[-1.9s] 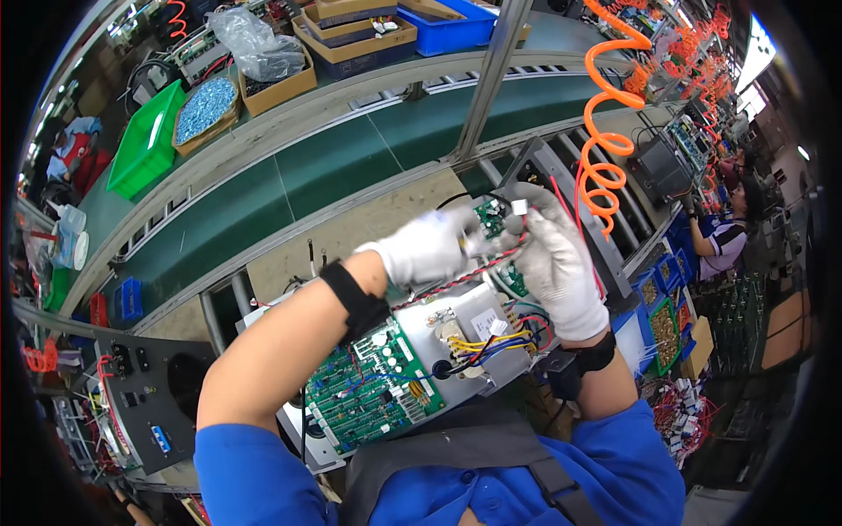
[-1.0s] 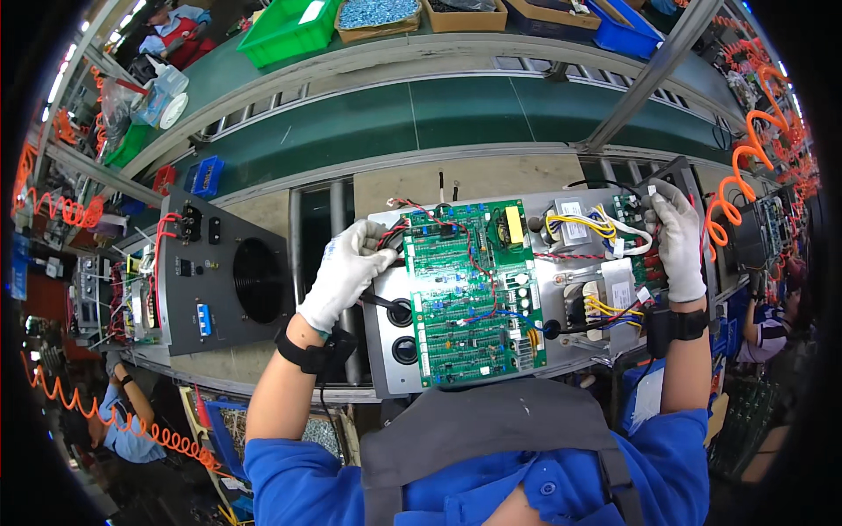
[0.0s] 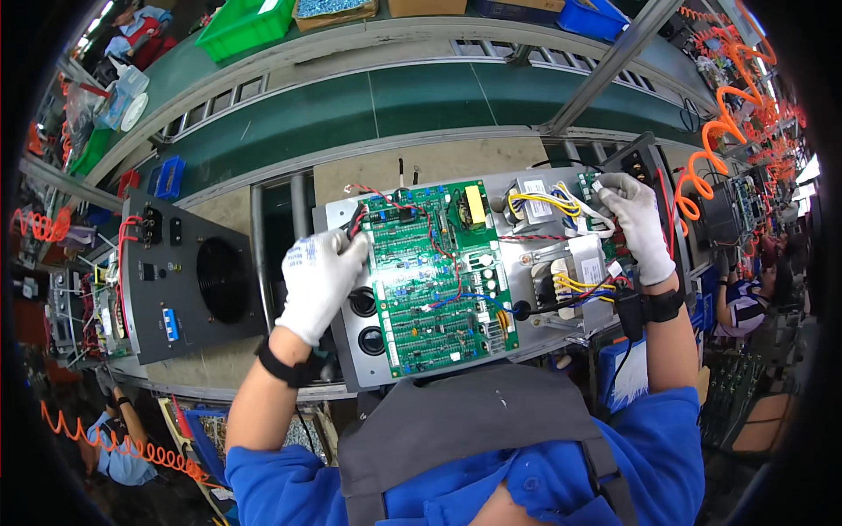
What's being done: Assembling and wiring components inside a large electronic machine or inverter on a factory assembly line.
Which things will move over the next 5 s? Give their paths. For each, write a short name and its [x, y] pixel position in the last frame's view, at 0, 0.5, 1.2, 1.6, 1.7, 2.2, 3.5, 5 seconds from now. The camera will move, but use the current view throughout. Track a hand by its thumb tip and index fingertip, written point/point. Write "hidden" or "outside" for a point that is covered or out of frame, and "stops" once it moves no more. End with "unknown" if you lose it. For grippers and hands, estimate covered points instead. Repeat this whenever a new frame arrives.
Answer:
yellow transformer wire bundle with white sleeves: [568, 206] [568, 206] [568, 206] [568, 206] [568, 206] [568, 206] [568, 206] [532, 155]
left hand: [355, 234]/[341, 258] [339, 236]/[340, 236] [333, 258]/[333, 251] [335, 236]/[333, 236] [329, 237]/[326, 226] [352, 257]/[352, 233] [326, 256]/[331, 244] [515, 146]/[503, 142]
right hand: [603, 189]/[597, 181] [615, 177]/[611, 170] [598, 196]/[594, 189] [580, 163]/[578, 160] [567, 170]/[565, 167] [607, 149]/[608, 146] [613, 196]/[610, 189] [609, 304]/[596, 271]

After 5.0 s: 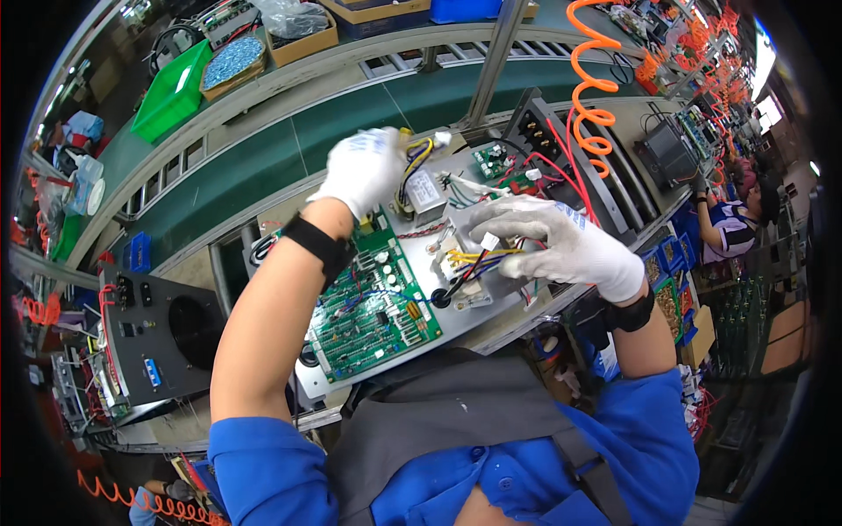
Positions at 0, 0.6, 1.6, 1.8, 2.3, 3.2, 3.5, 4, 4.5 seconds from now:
yellow transformer wire bundle with white sleeves: [414, 151] hidden [443, 184] stops
thin blue-red wire with white connector: [379, 293] [384, 297] [394, 294] [399, 294] [423, 274] [446, 263] [454, 265] [454, 264] [439, 268]
black-sleeved cable with white connector: [463, 276] [447, 258] [443, 264] [443, 262] hidden hidden hidden hidden hidden
left hand: [398, 148]/[390, 148] [353, 310]/[348, 301] [362, 319]/[364, 292] [367, 320]/[370, 295] [392, 307]/[394, 276] [311, 264]/[309, 252] [318, 268]/[318, 259] [316, 264]/[316, 254] [306, 245]/[311, 214]
right hand: [512, 265]/[484, 236] [400, 224]/[417, 223] [399, 238]/[415, 229] [401, 240]/[413, 224] [419, 268]/[411, 258] [419, 251]/[432, 243] [429, 243]/[439, 245] [428, 252]/[438, 250] [420, 251]/[428, 251]

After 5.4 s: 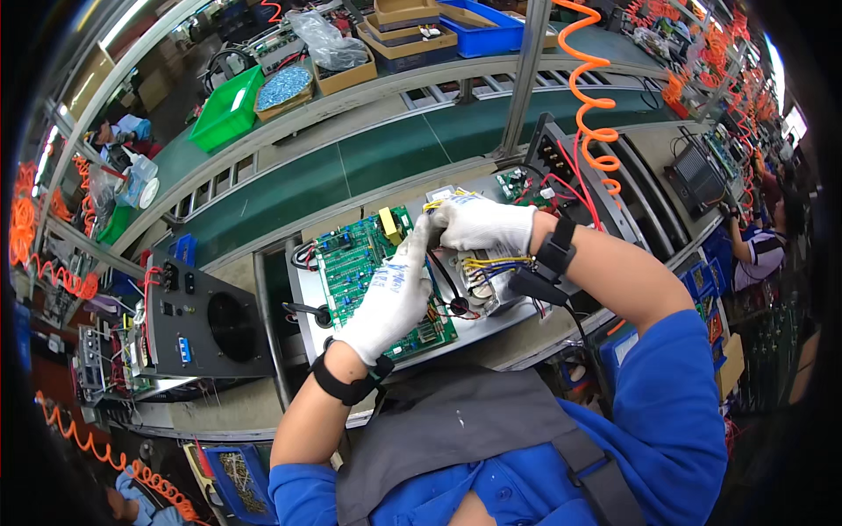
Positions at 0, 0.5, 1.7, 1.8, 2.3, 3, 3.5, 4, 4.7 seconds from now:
yellow transformer wire bundle with white sleeves: [454, 196] [454, 196] [458, 160] [447, 159] [442, 164] [439, 159] [429, 160] [471, 185] [471, 185]
thin red-black wire with small white plug: hidden hidden [526, 183] [519, 189] [499, 216] [494, 214] [478, 192] hidden hidden
left hand: [419, 277]/[419, 213] [425, 253]/[419, 185] [470, 181]/[461, 189] [455, 176]/[451, 187] [450, 179]/[452, 187] [453, 174]/[452, 185] [437, 173]/[433, 180] [515, 267]/[529, 230] [515, 200]/[511, 184]
right hand: [446, 245]/[433, 247] [442, 247]/[434, 242] [576, 112]/[566, 107] [542, 121]/[536, 119] [506, 178]/[513, 175] [504, 185]/[519, 176] [511, 180]/[517, 176] [535, 237]/[532, 229] [524, 199]/[516, 186]

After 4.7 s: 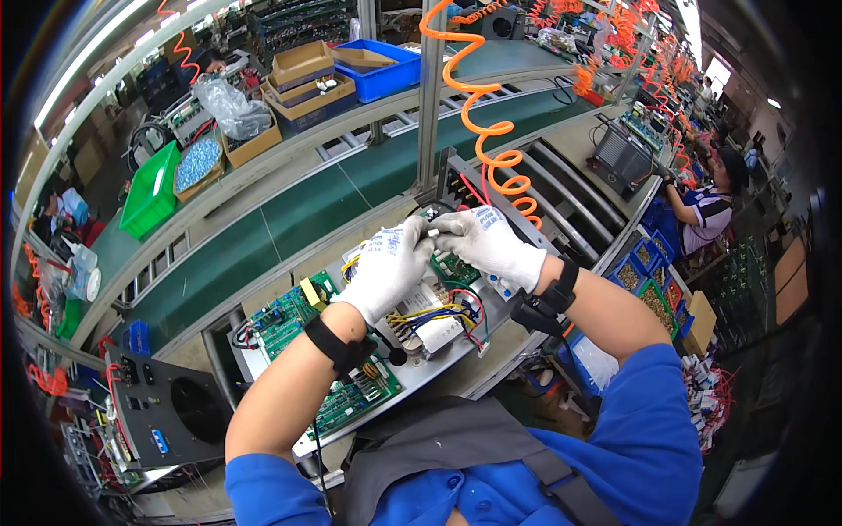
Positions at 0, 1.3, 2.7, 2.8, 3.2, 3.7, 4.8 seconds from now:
red, green and black transformer leads with connector: [474, 309] [474, 309] [500, 355] [507, 360] [469, 280] [488, 325] [479, 245]
left hand: [427, 246]/[422, 229] [388, 286]/[376, 242] [437, 368]/[449, 329] [446, 347]/[465, 297] [454, 280]/[454, 266] [471, 307]/[476, 289] [473, 247]/[475, 268]
right hand: [436, 242]/[427, 230] [446, 244]/[439, 238] [504, 372]/[502, 340] [515, 366]/[500, 323] [510, 313]/[489, 269] [526, 345]/[499, 327] [471, 223]/[470, 206]

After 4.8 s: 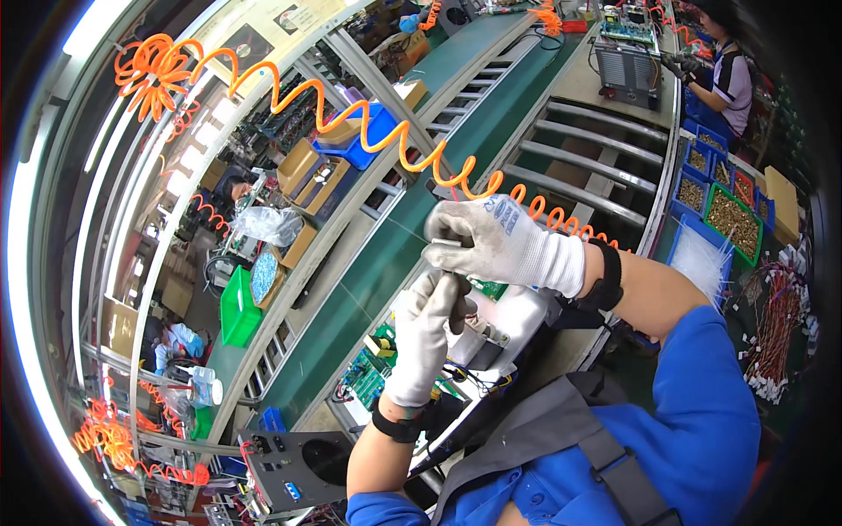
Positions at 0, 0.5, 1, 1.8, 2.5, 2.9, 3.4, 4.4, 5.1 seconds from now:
yellow and blue wire harness with white connector: [476, 376] [476, 376] [476, 376] hidden hidden hidden hidden [494, 388] [386, 421]
red, green and black transformer leads with connector: [454, 270] [436, 275] [414, 284] [506, 274] [510, 278] [505, 275] [514, 272] [465, 288] [465, 288]
left hand: [445, 275]/[464, 288] [430, 264]/[408, 224] [389, 266]/[398, 266] [493, 348]/[479, 311] [497, 355]/[481, 314] [494, 350]/[480, 312] [496, 350]/[483, 310] [516, 429]/[512, 404] [390, 455]/[383, 435]
right hand: [442, 253]/[440, 236] [415, 255]/[394, 214] [410, 272]/[403, 263] [478, 259]/[480, 259] [479, 263]/[477, 261] [479, 262]/[478, 259] [484, 262]/[483, 260] [515, 415]/[503, 403] [387, 438]/[398, 437]

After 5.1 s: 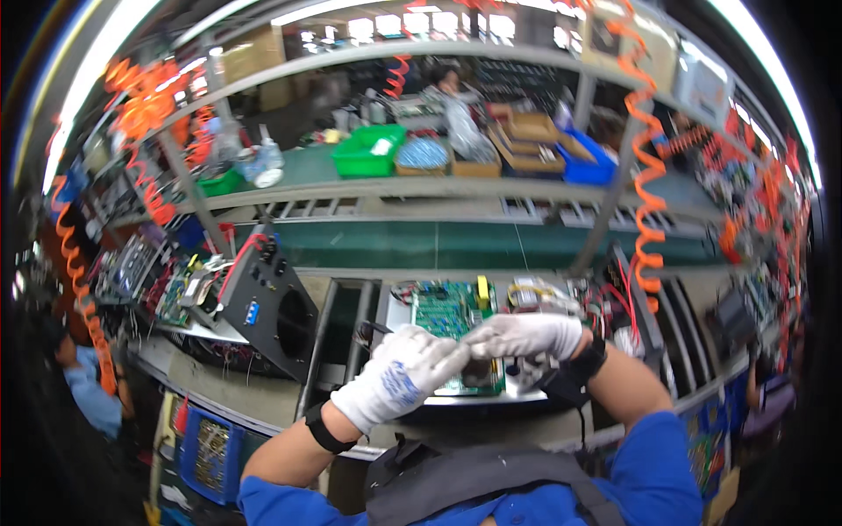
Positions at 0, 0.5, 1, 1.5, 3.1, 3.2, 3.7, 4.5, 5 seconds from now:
yellow and blue wire harness with white connector: [471, 345] [455, 360] [464, 340] [456, 379] [464, 386] [458, 390] [509, 360] [505, 364] [533, 355]
left hand: [437, 374]/[459, 353] [437, 359]/[455, 376] [431, 363]/[438, 358] [442, 392]/[436, 379] [442, 406]/[452, 395] [443, 401]/[452, 386] [434, 400]/[442, 375] [430, 405]/[441, 383] [468, 356]/[481, 349]
right hand: [469, 358]/[456, 366] [472, 370]/[460, 344] [458, 361]/[456, 357] [464, 393]/[466, 387] [463, 397]/[472, 409] [466, 393]/[472, 403] [509, 366]/[521, 364] [508, 370]/[515, 363] [544, 464]/[548, 457]

